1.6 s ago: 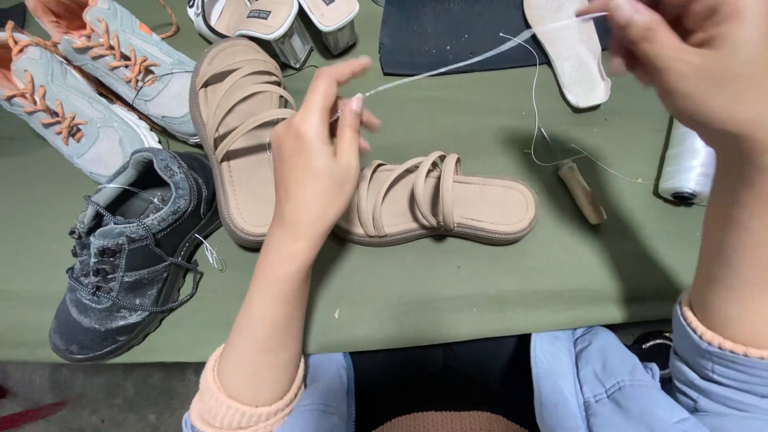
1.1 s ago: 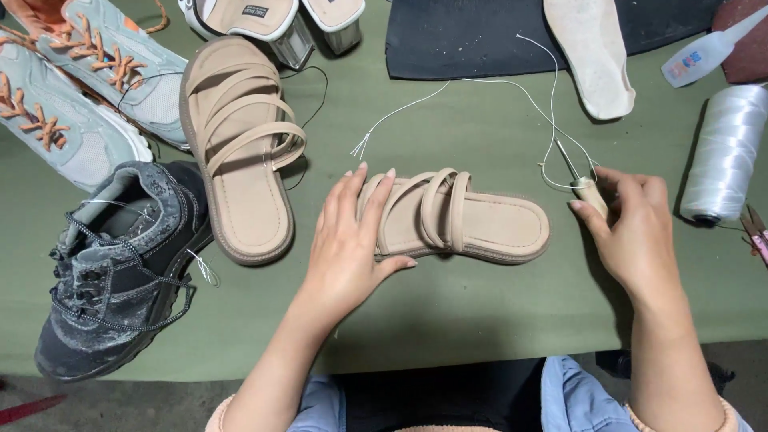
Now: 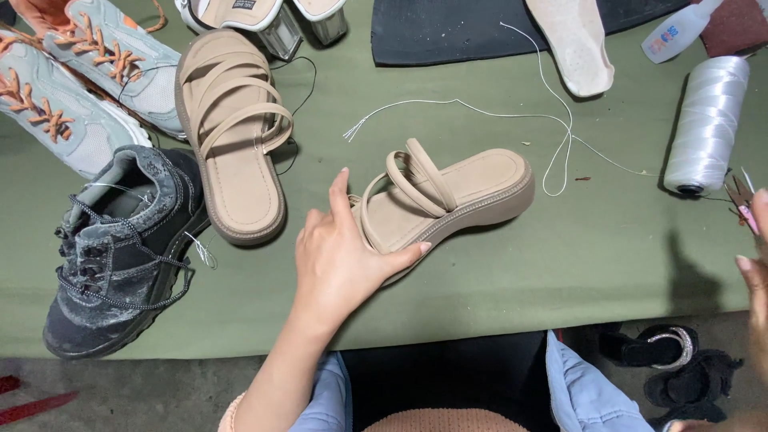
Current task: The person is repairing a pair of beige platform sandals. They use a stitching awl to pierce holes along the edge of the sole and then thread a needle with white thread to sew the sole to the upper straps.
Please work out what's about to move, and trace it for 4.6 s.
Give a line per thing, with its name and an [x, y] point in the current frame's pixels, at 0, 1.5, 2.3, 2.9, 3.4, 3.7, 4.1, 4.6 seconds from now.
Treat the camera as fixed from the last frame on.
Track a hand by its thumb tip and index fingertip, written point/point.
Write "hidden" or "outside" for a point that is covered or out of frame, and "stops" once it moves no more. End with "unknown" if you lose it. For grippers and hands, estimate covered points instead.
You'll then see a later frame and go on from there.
beige platform sandal: [437, 206] [431, 218] [421, 211] [424, 210] [424, 212] stops
wooden-handled stitching awl: hidden [495, 290] [484, 277] [482, 273] [482, 280] [486, 287] [468, 291] [463, 283]
left hand: [426, 249]/[339, 171] [430, 261]/[407, 217] [390, 235]/[401, 210] [397, 232]/[401, 213] [398, 233]/[401, 218] [404, 233]/[401, 220] [409, 239]/[400, 227] [407, 245]/[402, 230]

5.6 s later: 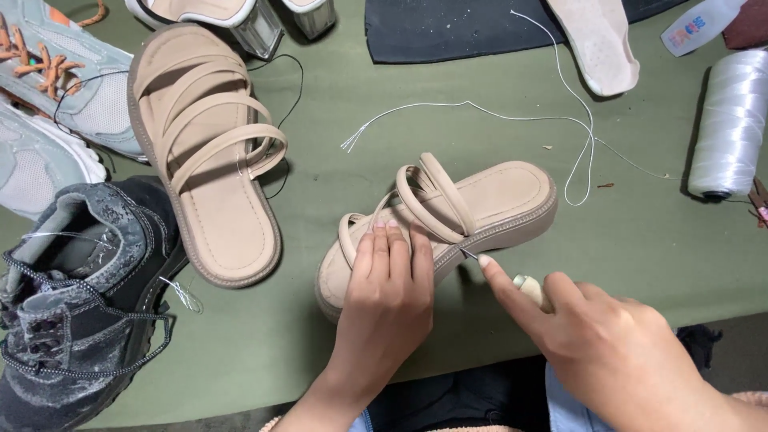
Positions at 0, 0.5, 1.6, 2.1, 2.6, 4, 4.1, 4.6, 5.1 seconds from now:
beige platform sandal: [437, 230] [436, 228] [445, 226] [447, 245] [463, 240] stops
wooden-handled stitching awl: [524, 287] [521, 288] [505, 287] [512, 321] [565, 378] [547, 287] [541, 284] [514, 305] [507, 305]
left hand: [412, 267]/[413, 228] [418, 266]/[414, 230] [421, 265]/[417, 232] [432, 270]/[422, 246] [447, 258]/[436, 242] [447, 257]/[449, 237] [451, 257]/[450, 242] [468, 268]/[454, 233] [448, 264]/[452, 242]
right hand: [585, 322]/[493, 270] [534, 314]/[490, 267] [501, 300]/[485, 264] [512, 337]/[491, 291] [561, 390]/[545, 345] [595, 315]/[516, 266] [588, 318]/[513, 267] [529, 320]/[497, 277] [504, 317]/[497, 276]

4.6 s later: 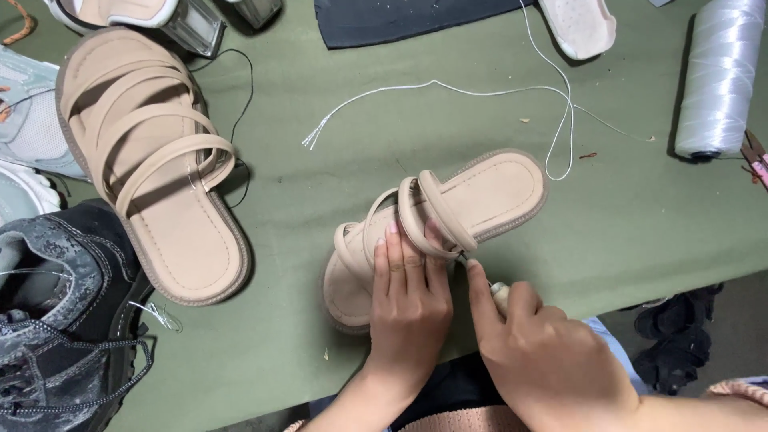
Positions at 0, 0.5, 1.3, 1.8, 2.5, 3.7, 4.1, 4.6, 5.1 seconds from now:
beige platform sandal: [434, 232] [438, 227] [438, 222] [440, 212] [434, 218] [428, 209] [430, 215] [428, 212] [427, 210]
wooden-handled stitching awl: [498, 294] [491, 294] [471, 285] [471, 283] [481, 288] [493, 283] [498, 305] [492, 296] [497, 278]
left hand: [445, 262]/[428, 227] [425, 259]/[428, 236] [404, 269]/[422, 215] [417, 252]/[420, 214] [432, 254]/[425, 227] [434, 245]/[417, 214] [430, 251]/[419, 215] [433, 244]/[417, 211] [441, 235]/[416, 208]
right hand: [515, 308]/[479, 266] [490, 306]/[478, 265] [472, 296]/[469, 263] [469, 294]/[467, 254] [491, 295]/[475, 261] [494, 291]/[484, 260] [495, 293]/[466, 285] [481, 299]/[473, 269] [492, 270]/[477, 266]

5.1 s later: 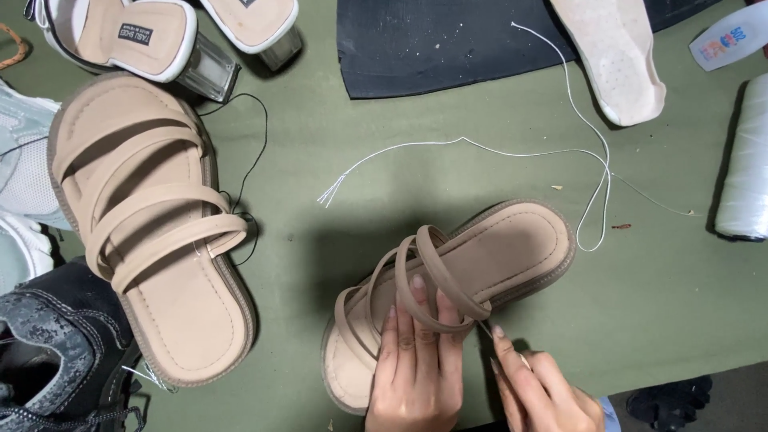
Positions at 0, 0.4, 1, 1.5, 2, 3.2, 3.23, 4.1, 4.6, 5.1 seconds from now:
beige platform sandal: [450, 293] [445, 289] [439, 285] [439, 282] [432, 280] [431, 278] [430, 278] [429, 274] [433, 268] [439, 272]
wooden-handled stitching awl: [518, 362] [506, 369] [503, 372] [501, 356] [504, 350] [505, 362] [504, 362] [497, 332] stops
left hand: [465, 324]/[438, 289] [453, 330]/[436, 289] [451, 323]/[431, 284] [460, 313]/[427, 285] [435, 313]/[423, 284] [425, 319]/[424, 277] [424, 320]/[423, 277] [429, 318]/[418, 276] [431, 316]/[420, 273] [438, 311]/[420, 275]
right hand: [514, 353]/[497, 343] [510, 370]/[477, 344] [513, 363]/[472, 343] [493, 366]/[482, 333] [497, 348]/[489, 325] [514, 360]/[480, 346] [513, 359]/[478, 347] [481, 332]/[484, 313] [480, 334]/[479, 305] [497, 339]/[473, 305]

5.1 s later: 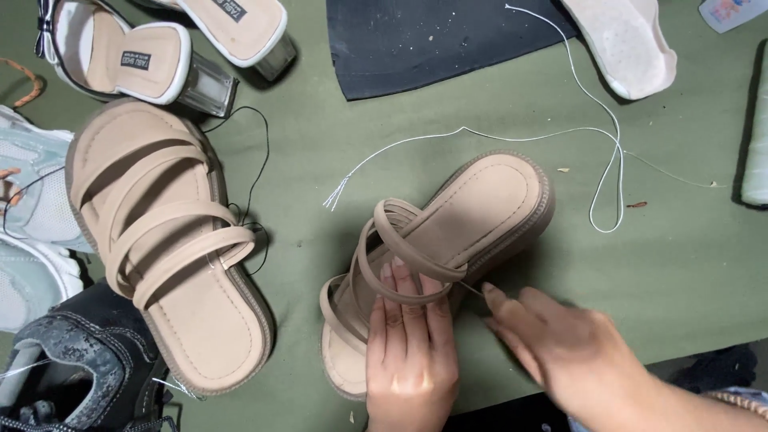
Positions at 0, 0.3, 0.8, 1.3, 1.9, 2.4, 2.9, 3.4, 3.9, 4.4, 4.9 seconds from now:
beige platform sandal: [437, 262] [429, 258] [449, 282] [485, 319] [470, 312] [467, 308] [463, 301] [464, 286] [454, 280] [455, 292] [455, 304]
wooden-handled stitching awl: [504, 313] [492, 323] [505, 331] [533, 347] [525, 359] [511, 337] [504, 325] [491, 328] [494, 322] [496, 330] [521, 370]
length of white thread: [570, 130] [570, 130] [570, 130] [570, 130] [570, 130] [570, 130] [570, 130] [570, 130] [570, 130] [570, 130] [515, 114]
left hand: [438, 301]/[418, 266] [424, 306]/[415, 260] [464, 320]/[450, 297] [504, 370]/[458, 337] [459, 342]/[469, 324] [454, 343]/[466, 318] [436, 344]/[456, 314] [449, 327]/[451, 317] [453, 311]/[455, 308] [464, 333]/[460, 314] [479, 350]/[467, 327]
right hand: [506, 323]/[479, 291] [491, 309]/[470, 313] [496, 337]/[476, 322] [526, 341]/[495, 327] [511, 358]/[502, 329] [511, 341]/[493, 316] [501, 332]/[502, 305] [498, 316]/[462, 331] [484, 332]/[486, 303] [496, 336]/[476, 318] [532, 92]/[531, 69]

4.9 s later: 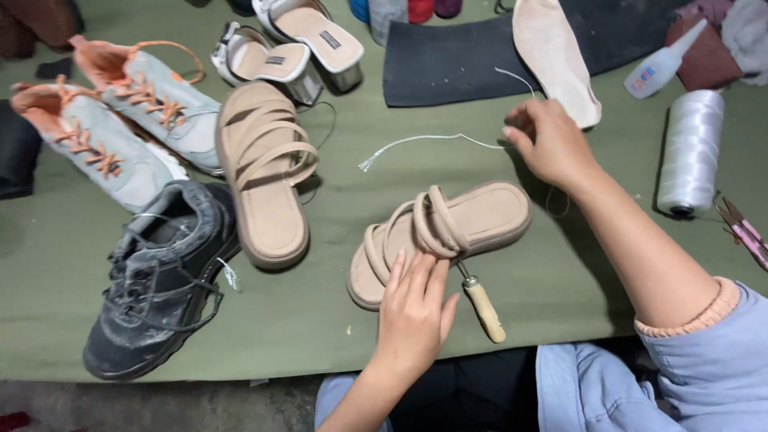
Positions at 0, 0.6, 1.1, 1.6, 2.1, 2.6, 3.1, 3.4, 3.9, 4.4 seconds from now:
length of white thread: [500, 146] [454, 162] [468, 284] [526, 247] [582, 211] [590, 206] [588, 211] [588, 208] [594, 202] [593, 197]
left hand: [452, 289]/[445, 257] [432, 326]/[417, 274] [409, 382]/[413, 352] [378, 319]/[371, 321] [410, 266]/[426, 242] [436, 246]/[435, 241] [412, 276]/[429, 258] [421, 282]/[439, 263] [425, 290]/[442, 267] [428, 295]/[440, 272]
right hand: [511, 133]/[512, 121] [462, 143]/[461, 136] [404, 392]/[380, 358] unknown

